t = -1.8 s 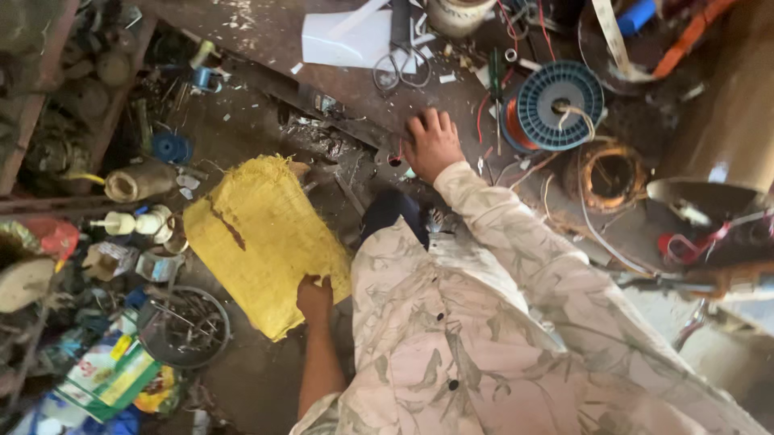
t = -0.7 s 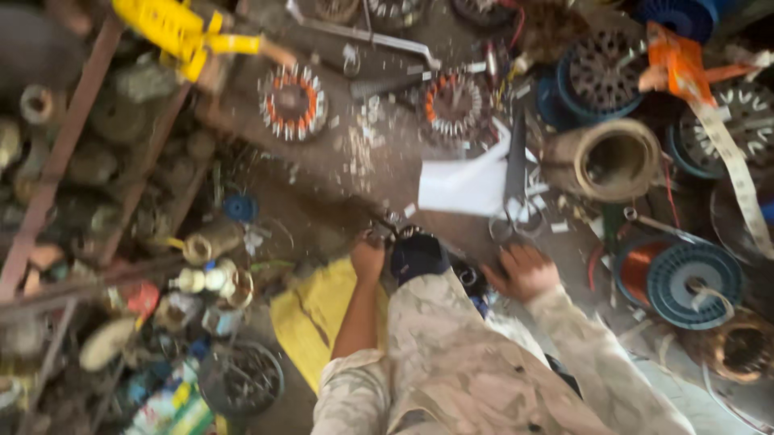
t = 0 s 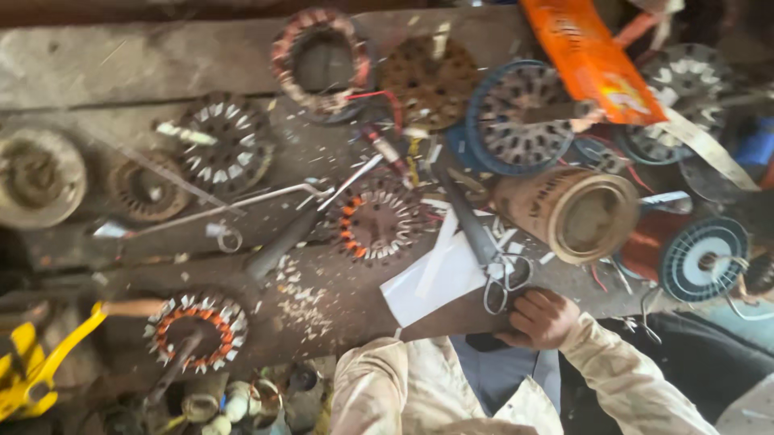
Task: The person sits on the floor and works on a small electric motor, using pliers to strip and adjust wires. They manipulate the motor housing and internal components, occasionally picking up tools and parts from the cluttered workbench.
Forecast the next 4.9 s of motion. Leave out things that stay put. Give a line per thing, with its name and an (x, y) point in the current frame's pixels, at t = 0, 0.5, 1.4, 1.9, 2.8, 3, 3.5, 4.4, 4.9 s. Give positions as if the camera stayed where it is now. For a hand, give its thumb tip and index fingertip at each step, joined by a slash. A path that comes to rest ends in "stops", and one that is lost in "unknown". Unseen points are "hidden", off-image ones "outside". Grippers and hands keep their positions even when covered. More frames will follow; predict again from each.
grey electric motor: hidden hidden (368, 330) outside (473, 358) (442, 324) (437, 291) (431, 241) (458, 279)
cream cylindrical capacitor: hidden hidden (402, 325) outside (510, 392) (484, 369) (461, 345) (425, 309) (451, 337)
left hand: (407, 198)/(388, 197) (413, 216)/(386, 212) (367, 345)/(324, 322) outside (486, 346)/(468, 329) (463, 297)/(441, 284) unknown
right hand: (500, 330)/(520, 318) (535, 325)/(569, 324) (541, 362)/(542, 355) (530, 353)/(532, 347) (507, 336)/(509, 328) (495, 338)/(495, 331) (492, 334)/(493, 325) outside outside

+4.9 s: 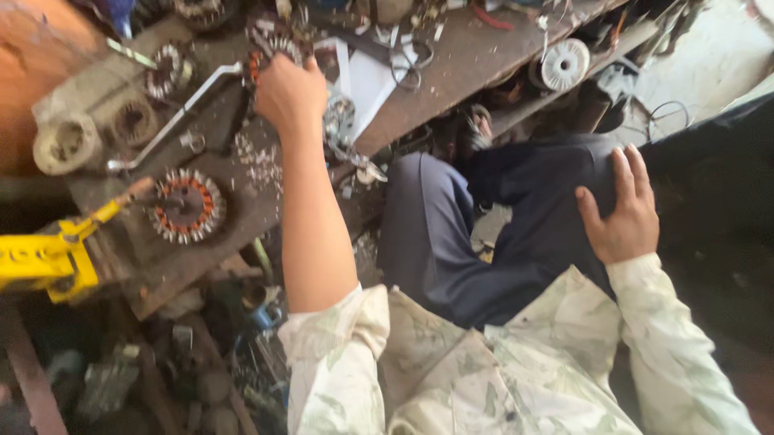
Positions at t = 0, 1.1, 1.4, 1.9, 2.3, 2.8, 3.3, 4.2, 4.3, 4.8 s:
grey electric motor: (331, 117) (336, 124) (347, 128) (337, 114) (342, 127) (342, 142) (333, 127) (337, 138) (338, 138) (339, 131)
cream cylindrical capacitor: (366, 174) (392, 174) (391, 113) (359, 84) (366, 83) (381, 80) hidden hidden hidden hidden
left hand: (312, 63)/(293, 75) (327, 73)/(301, 94) (337, 80)/(321, 102) (327, 76)/(313, 83) (278, 97)/(281, 104) (290, 121)/(294, 117) (290, 113)/(296, 111) (292, 125)/(290, 132) (293, 123)/(290, 130) (353, 183)/(367, 186)
right hand: (580, 192)/(618, 152) (383, 182)/(389, 169) (418, 169)/(410, 150) (449, 124)/(443, 118) (400, 116)/(385, 106) (407, 129)/(405, 121) (413, 136)/(401, 124) (407, 200)/(399, 201) (404, 198)/(397, 199) (407, 187)/(406, 185)

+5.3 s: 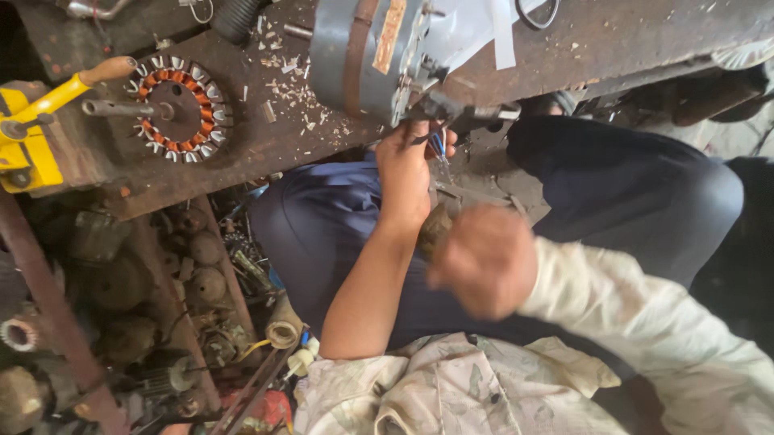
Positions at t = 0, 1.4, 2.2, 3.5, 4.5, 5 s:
grey electric motor: (369, 54) (365, 56) (378, 42) (374, 35) (351, 43) (371, 53)
left hand: (425, 114)/(444, 122) (294, 5)/(290, 8) (329, 5)/outside (332, 19)/outside (344, 71)/(294, 30) (294, 59)/(294, 31)
right hand: (444, 258)/(451, 250) outside (430, 67)/(438, 51) unknown

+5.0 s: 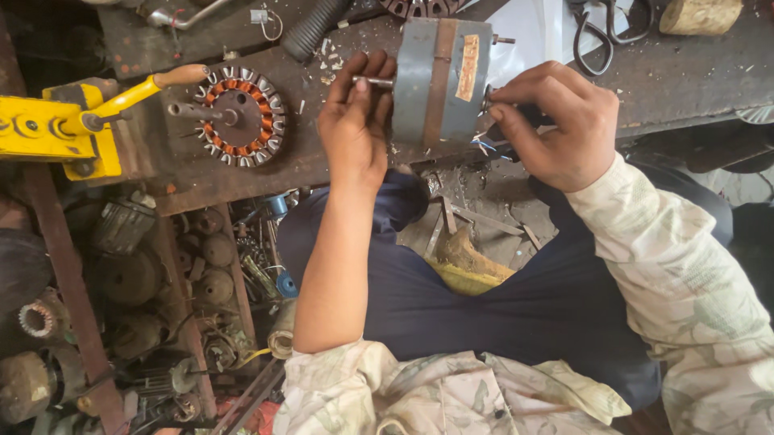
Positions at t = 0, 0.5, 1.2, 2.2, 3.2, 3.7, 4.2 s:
grey electric motor: (441, 83) (442, 84) (440, 83) (436, 84) (430, 68) (413, 71) (434, 59)
red-handled pliers: hidden hidden hidden hidden (649, 324) (600, 92) (598, 95)
left hand: (363, 82)/(363, 57) (335, 65)/(356, 90) (354, 81)/(336, 59) (492, 119)/(418, 72) (470, 113)/(421, 48) (477, 134)/(474, 123) (498, 118)/(493, 117)
right hand: (502, 104)/(508, 101) (498, 114)/(503, 105) (499, 122)/(509, 105) (742, 318)/(751, 312) (590, 375)/(628, 303) (540, 141)/(559, 102) (534, 145)/(552, 110)

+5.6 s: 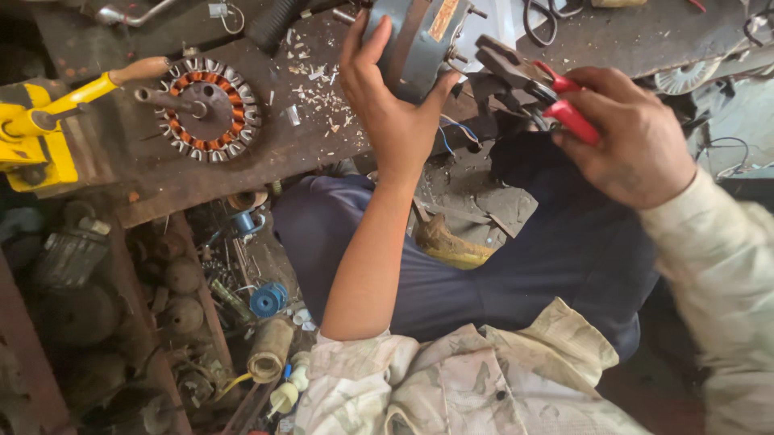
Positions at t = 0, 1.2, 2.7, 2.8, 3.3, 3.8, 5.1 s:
red-handled pliers: (542, 94) (538, 87) (538, 96) (533, 101) (524, 103) (530, 103) (516, 27)
left hand: (462, 76)/(385, 26) (451, 74)/(403, 35) (457, 77)/(463, 39) (453, 78)/(460, 40) (445, 76)/(449, 52) (440, 72)/(451, 53) (445, 92)/(462, 63)
right hand: (558, 143)/(558, 99) (566, 134)/(564, 105) (570, 148)/(560, 107) (566, 153)/(557, 110) (559, 163)/(534, 138) (561, 138)/(562, 114) (515, 69)/(519, 24)

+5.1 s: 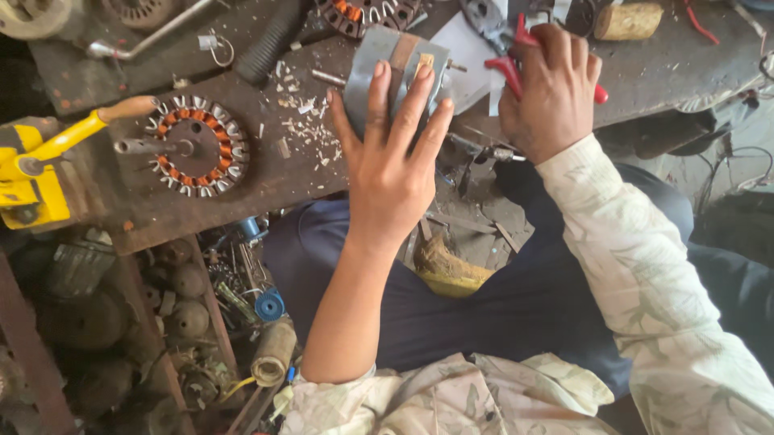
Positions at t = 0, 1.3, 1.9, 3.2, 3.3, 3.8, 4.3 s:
left hand: (429, 131)/(446, 104) (438, 125)/(342, 63) (438, 126)/(331, 80) (434, 125)/(334, 89) (436, 128)/(336, 91) stops
right hand: (512, 93)/(518, 47) (445, 133)/(445, 121) (445, 121)/(452, 122) (453, 140)/(453, 124) (454, 140)/(455, 124) (459, 113)/(456, 111) (461, 123)/(463, 107)

